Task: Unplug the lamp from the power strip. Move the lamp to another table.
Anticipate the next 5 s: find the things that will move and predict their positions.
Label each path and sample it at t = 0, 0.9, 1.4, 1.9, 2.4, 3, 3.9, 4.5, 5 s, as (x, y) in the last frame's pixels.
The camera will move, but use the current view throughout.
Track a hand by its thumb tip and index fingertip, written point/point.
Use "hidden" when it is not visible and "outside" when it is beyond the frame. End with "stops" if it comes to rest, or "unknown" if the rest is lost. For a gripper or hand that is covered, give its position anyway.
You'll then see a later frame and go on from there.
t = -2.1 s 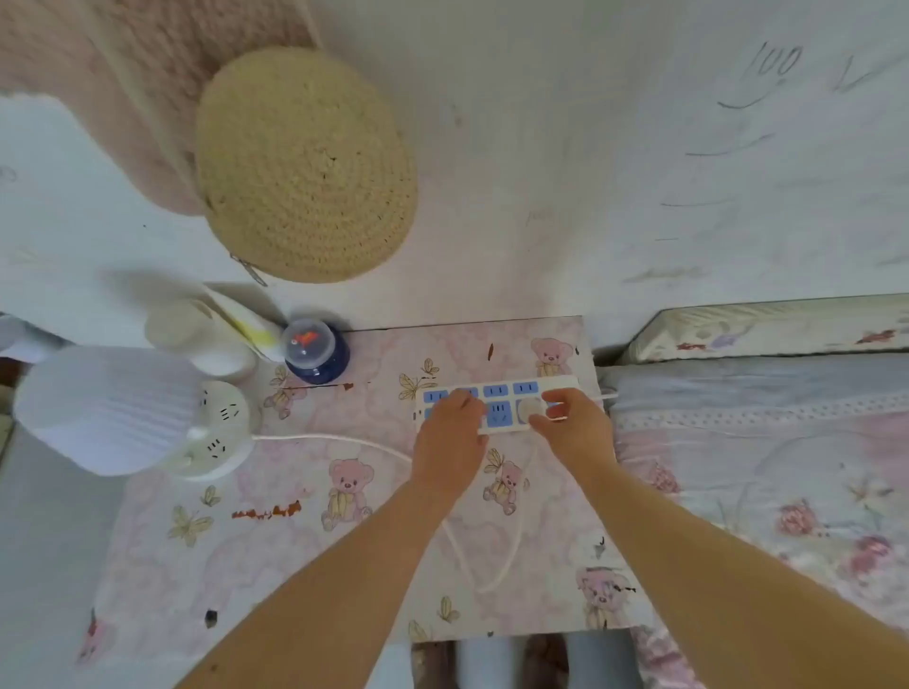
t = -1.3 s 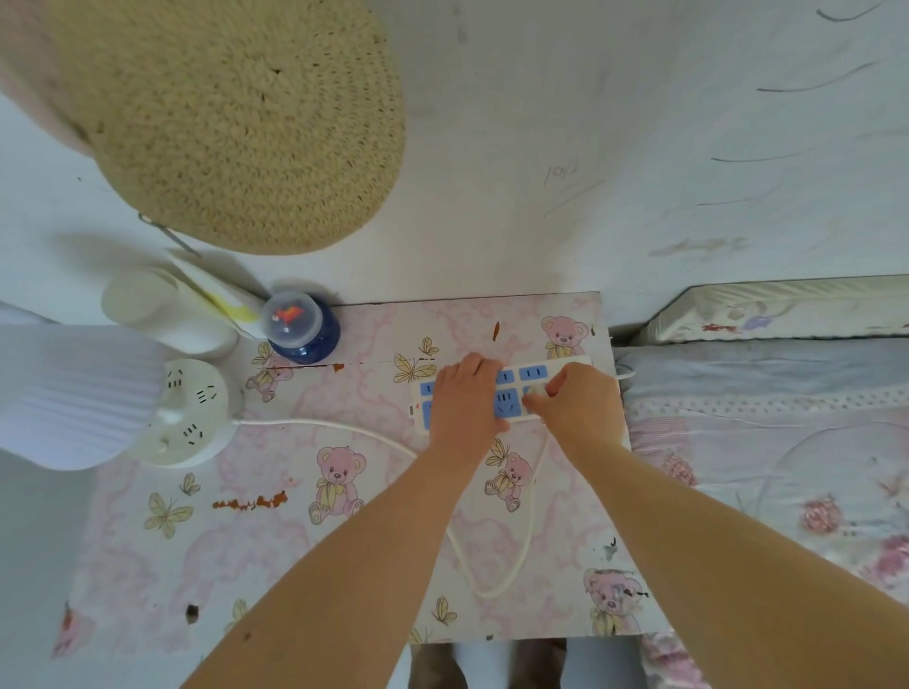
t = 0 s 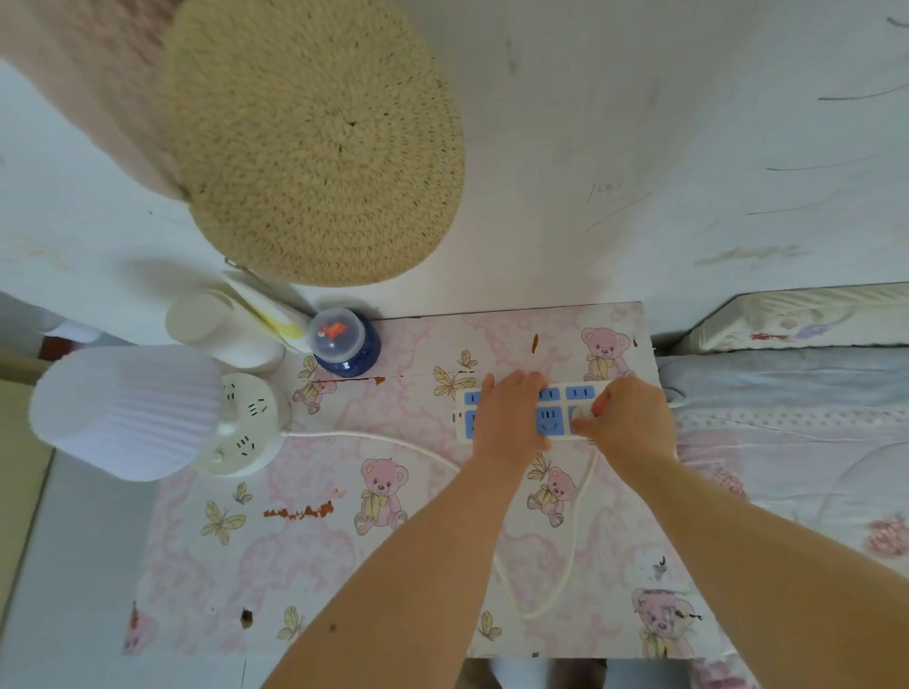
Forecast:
white table lamp with pleated shade: (156, 415) (156, 415) (156, 415) (156, 415) (156, 415) (172, 414) (97, 509) outside hidden
white lamp plug with cord: (581, 418) (608, 407) (637, 433) (596, 476) (253, 439) (171, 340) (97, 428) outside hidden
left hand: (547, 443)/(543, 394) (549, 440)/(542, 386) (544, 458)/(541, 386) (470, 478)/(472, 447) (176, 486)/(194, 454) (54, 385)/(74, 374) outside unknown
right hand: (583, 416)/(598, 421) (613, 412)/(628, 416) (635, 417)/(649, 433) (580, 472)/(615, 478) (226, 456)/(251, 427) (172, 361)/(217, 330) (65, 443)/(99, 436) outside unknown

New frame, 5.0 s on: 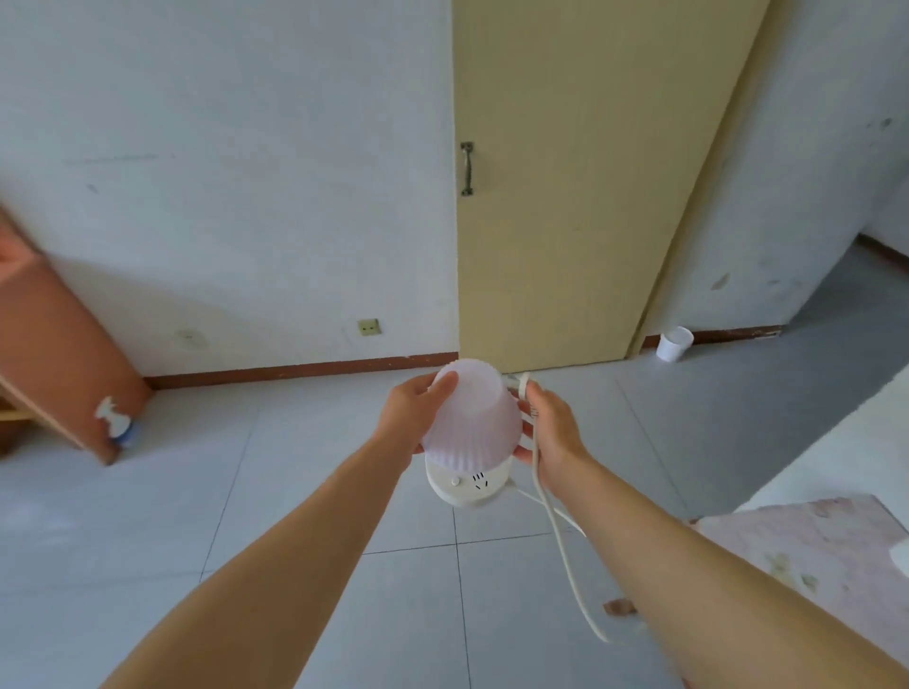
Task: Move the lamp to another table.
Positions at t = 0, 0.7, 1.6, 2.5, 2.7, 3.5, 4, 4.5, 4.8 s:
white table lamp with pleated shade: (470, 430) (252, 412) (68, 332) outside outside outside outside stops
white lamp plug with cord: (524, 385) (273, 350) (73, 271) outside outside outside outside outside outside
left hand: (450, 371)/(450, 370) (190, 360)/(201, 362) outside/(0, 290) outside outside outside outside outside outside
right hand: (526, 381)/(505, 394) (270, 347)/(258, 360) (69, 266)/(59, 281) outside outside outside outside outside outside

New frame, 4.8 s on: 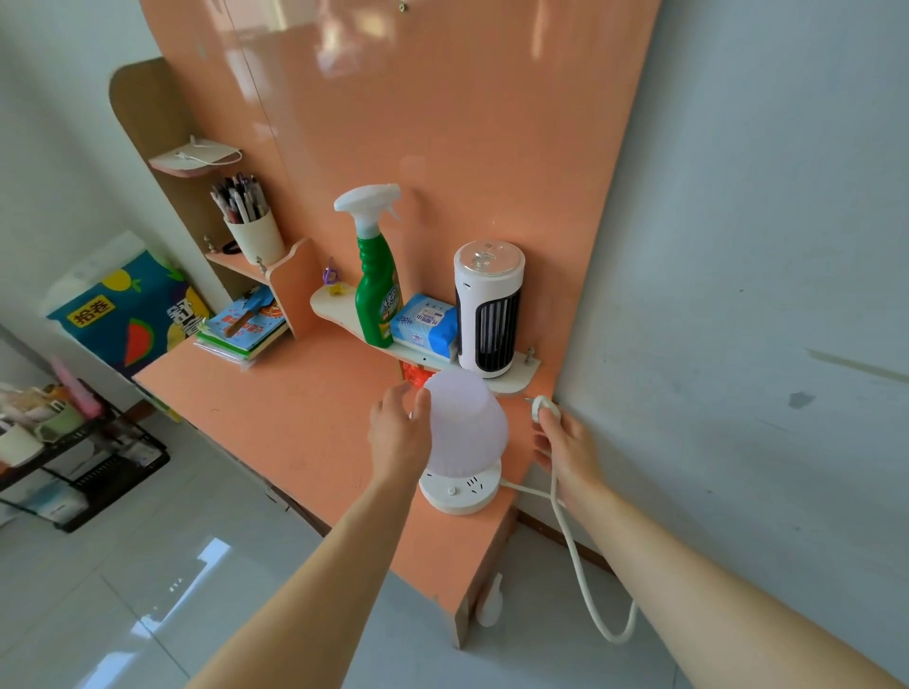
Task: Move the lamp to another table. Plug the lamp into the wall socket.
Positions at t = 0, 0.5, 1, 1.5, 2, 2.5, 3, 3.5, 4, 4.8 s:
white lamp plug with cord: (544, 409) (625, 456) (689, 527) (675, 549) (681, 575) (644, 574) (630, 557) (629, 554) stops
left hand: (421, 388)/(409, 381) (548, 487)/(557, 484) (713, 532)/(695, 549) (682, 557)/(673, 564) (689, 583)/(680, 583) (648, 580)/(645, 583) (632, 559)/(627, 566) (630, 555)/(627, 563) (629, 555)/(629, 567) (632, 549)/(630, 558)
right hand: (538, 408)/(527, 410) (653, 489)/(623, 473) (743, 573)/(729, 500) (794, 588)/(767, 564) (770, 602)/(749, 598) (695, 586)/(683, 578) (662, 569)/(654, 552) stops

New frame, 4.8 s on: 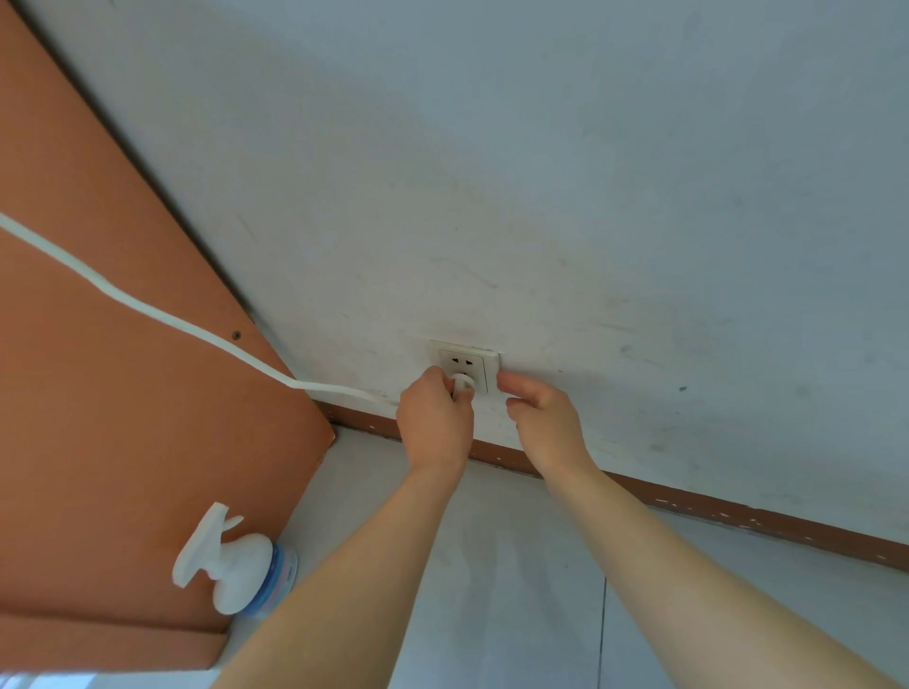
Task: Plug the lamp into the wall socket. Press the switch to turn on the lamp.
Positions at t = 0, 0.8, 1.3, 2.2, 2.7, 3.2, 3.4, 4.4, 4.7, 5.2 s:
left hand: (457, 383)/(451, 398) (460, 384)/(457, 402) (431, 384)/(444, 391) (363, 298)/(377, 309) unknown
right hand: (517, 407)/(497, 373) (512, 411)/(496, 373) (507, 395)/(484, 377) (495, 273)/(434, 251) unknown

